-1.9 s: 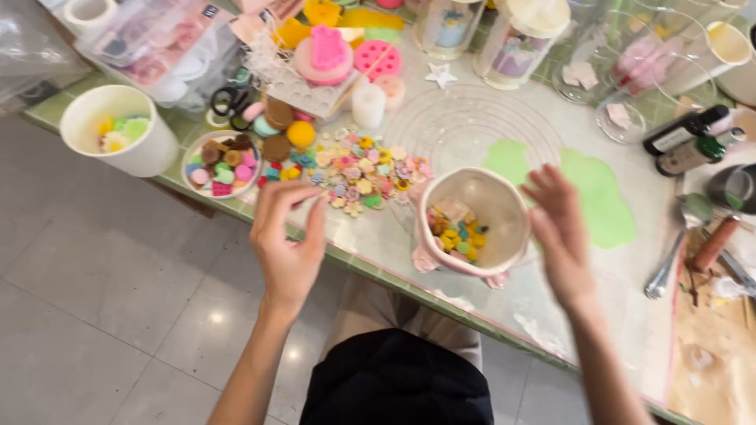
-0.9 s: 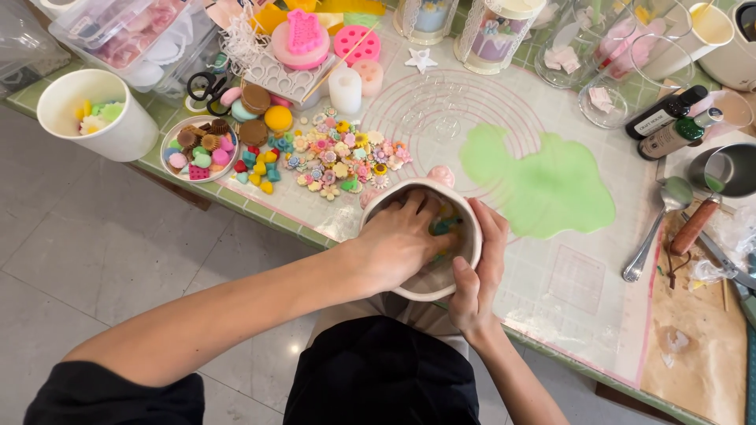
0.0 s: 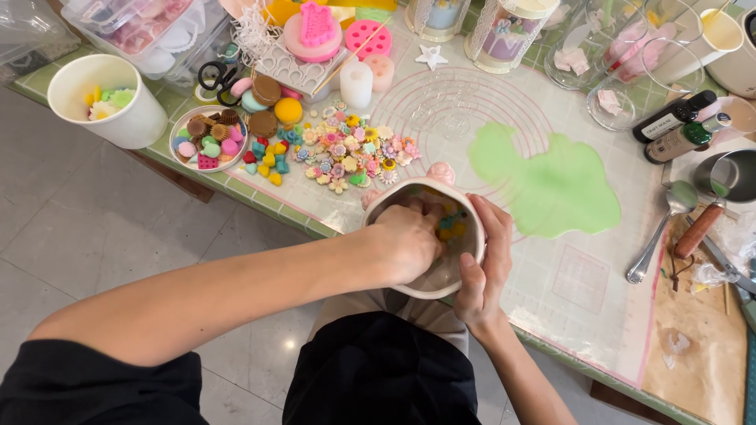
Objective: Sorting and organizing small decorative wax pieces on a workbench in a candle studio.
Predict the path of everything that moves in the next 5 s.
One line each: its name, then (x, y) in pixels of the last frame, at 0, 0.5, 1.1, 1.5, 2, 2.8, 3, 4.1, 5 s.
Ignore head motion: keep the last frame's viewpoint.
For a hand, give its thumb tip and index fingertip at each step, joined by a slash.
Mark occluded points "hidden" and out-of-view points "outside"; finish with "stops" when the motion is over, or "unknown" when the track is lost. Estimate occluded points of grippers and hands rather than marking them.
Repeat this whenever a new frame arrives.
pink and white ceramic pot: (426, 236) (432, 225) (442, 206) (444, 207) stops
left hand: (422, 263)/(428, 256) (417, 257)/(421, 257) (399, 245)/(418, 247) (421, 243)/(417, 244) (436, 243)/(446, 243) (460, 220)/(462, 211) (452, 218)/(458, 208) (358, 202)/(364, 202) (342, 224)/(351, 204)
right hand: (468, 256)/(478, 198) (473, 242)/(483, 187) (486, 212)/(484, 167) (486, 213)/(485, 169) (485, 207)/(484, 165) (462, 250)/(531, 190) (416, 260)/(496, 199) (367, 191)/(350, 182) (374, 200)/(358, 199)

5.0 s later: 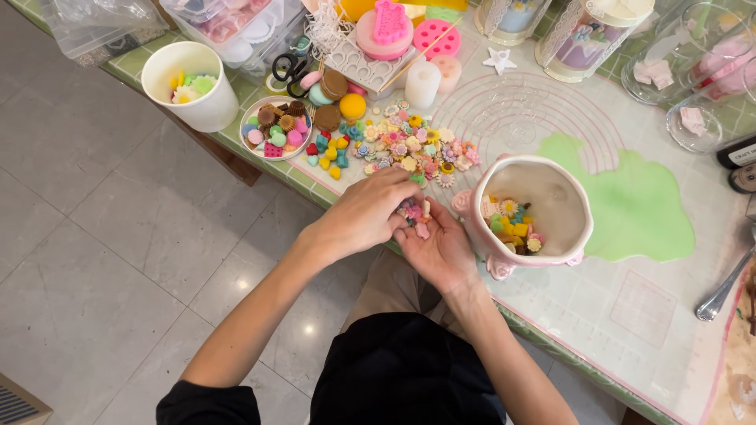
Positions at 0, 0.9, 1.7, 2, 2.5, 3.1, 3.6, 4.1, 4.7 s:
small lavender-blue wax piece: (408, 208) (404, 203) (286, 108) (258, 115) hidden hidden hidden hidden hidden
small bright pink wax piece: (415, 214) (415, 215) (414, 215) (411, 215) (411, 213) (418, 213) (399, 190) (242, 115) (248, 117)
small cream wax flower: (426, 208) (428, 211) (426, 209) (423, 209) (423, 208) (433, 206) (423, 208) (410, 208) (408, 209)
left hand: (400, 223)/(411, 204) (403, 211)/(407, 203) (283, 113)/(285, 102) (254, 118)/(253, 105) (289, 127)/(282, 104) (412, 196)/(423, 182) (400, 195)/(402, 184) (235, 115)/(235, 109) (408, 217)/(409, 202)
right hand: (431, 201)/(417, 199) (431, 203)/(411, 197) (430, 202)/(397, 186) (426, 203)/(394, 188) (428, 201)/(395, 186) (439, 200)/(417, 188) (428, 201)/(402, 187) (420, 202)/(394, 184) (430, 199)/(409, 193)

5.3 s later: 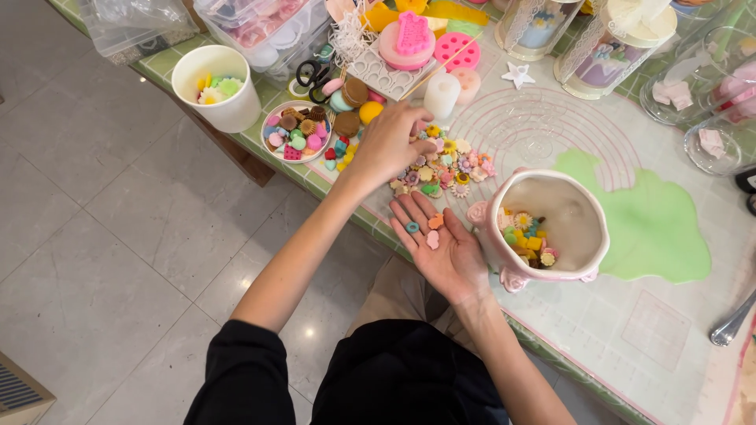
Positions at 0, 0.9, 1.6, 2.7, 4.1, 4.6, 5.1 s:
pink and white ceramic pot: (543, 229) (543, 229) (543, 229) (543, 229) (510, 263) (514, 258) (550, 240)
heap of mostly yellow wax pieces: (527, 238) (527, 238) (527, 238) (527, 238) (529, 255) (526, 249) (560, 233)
left hand: (435, 156)/(430, 134) (418, 200)/(425, 187) (438, 202)/(440, 202) (380, 133)/(384, 117) (488, 250)/(492, 239) (492, 254)/(489, 252) (514, 235)/(524, 215)
right hand: (446, 208)/(412, 192) (460, 206)/(411, 199) (461, 202)/(412, 197) (453, 206)/(414, 194) (529, 299)/(566, 227) (535, 289)/(548, 223) (571, 274)/(610, 198)

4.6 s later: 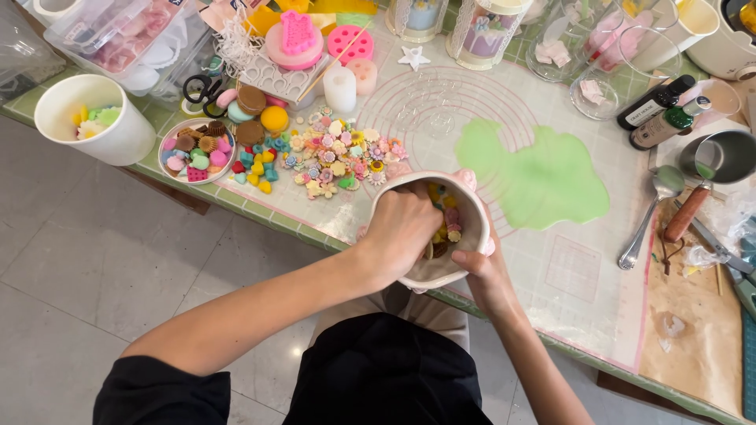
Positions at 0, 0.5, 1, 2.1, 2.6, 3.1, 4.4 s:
pink and white ceramic pot: (432, 230) (456, 206) (461, 201) (483, 161) (485, 165) (488, 163) (523, 168)
heap of mostly yellow wax pieces: (445, 220) (468, 199) (475, 199) (460, 179) (443, 207) (445, 207) (453, 195)
left hand: (418, 232)/(415, 230) (429, 209)/(434, 188) (446, 207)/(441, 208) (403, 205)/(414, 189) (417, 201)/(424, 180) (425, 199)/(426, 181) (421, 191)/(424, 175)
right hand: (454, 254)/(460, 191) (479, 234)/(503, 157) (488, 222)/(502, 168) (483, 196)/(531, 122) (460, 215)/(514, 152) (463, 211)/(518, 151) (494, 211)/(576, 159)

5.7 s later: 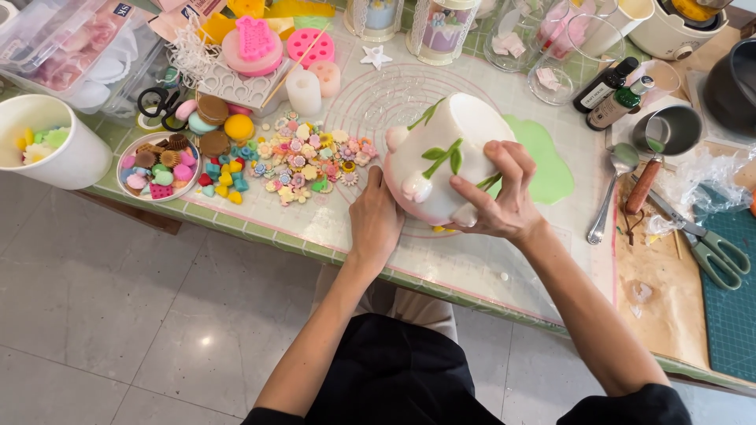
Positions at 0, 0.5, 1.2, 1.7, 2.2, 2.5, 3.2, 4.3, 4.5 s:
pink and white ceramic pot: (449, 161) (497, 129) (540, 174) (534, 195) (521, 193) (518, 194) (467, 181) (452, 191) (454, 192)
small brown wax piece: hidden hidden (516, 179) hidden hidden hidden (144, 145) hidden hidden
left hand: (399, 199)/(394, 179) (394, 193)/(396, 173) (421, 167)/(430, 148) (512, 192)/(517, 183) (502, 201)/(500, 204) (497, 195)/(499, 189) (152, 155)/(125, 149) (442, 204)/(448, 191) (443, 206)/(450, 188)
right hand: (436, 216)/(454, 179) (473, 175)/(555, 112) (573, 204)/(566, 174) (563, 225)/(548, 195) (553, 224)/(551, 188) (551, 225)/(543, 192) (503, 199)/(488, 160) (487, 219)/(489, 170) (488, 220)/(496, 167)

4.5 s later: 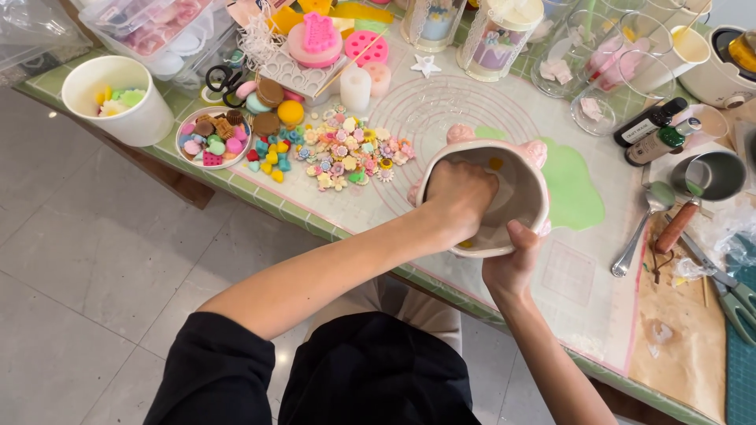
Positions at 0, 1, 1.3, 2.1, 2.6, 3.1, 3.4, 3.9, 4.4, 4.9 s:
pink and white ceramic pot: (484, 196) (498, 187) (490, 188) (466, 175) (501, 171) (500, 172) (496, 177) (483, 185) (483, 192) (574, 200)
left hand: (470, 210)/(479, 194) (499, 180)/(503, 175) (501, 181)/(502, 173) (482, 164)/(485, 164) (287, 134)/(279, 129) (226, 123)/(218, 122) (191, 105)/(202, 97) (482, 200)/(491, 182) (480, 200)/(479, 203) (211, 117)/(198, 109)
right hand: (515, 227)/(530, 177) (533, 216)/(530, 178) (524, 218)/(528, 181) (499, 194)/(495, 170) (536, 186)/(522, 155) (536, 186)/(518, 150) (531, 192)/(515, 155) (521, 207)/(508, 175) (520, 217)/(510, 180) (625, 214)/(577, 161)

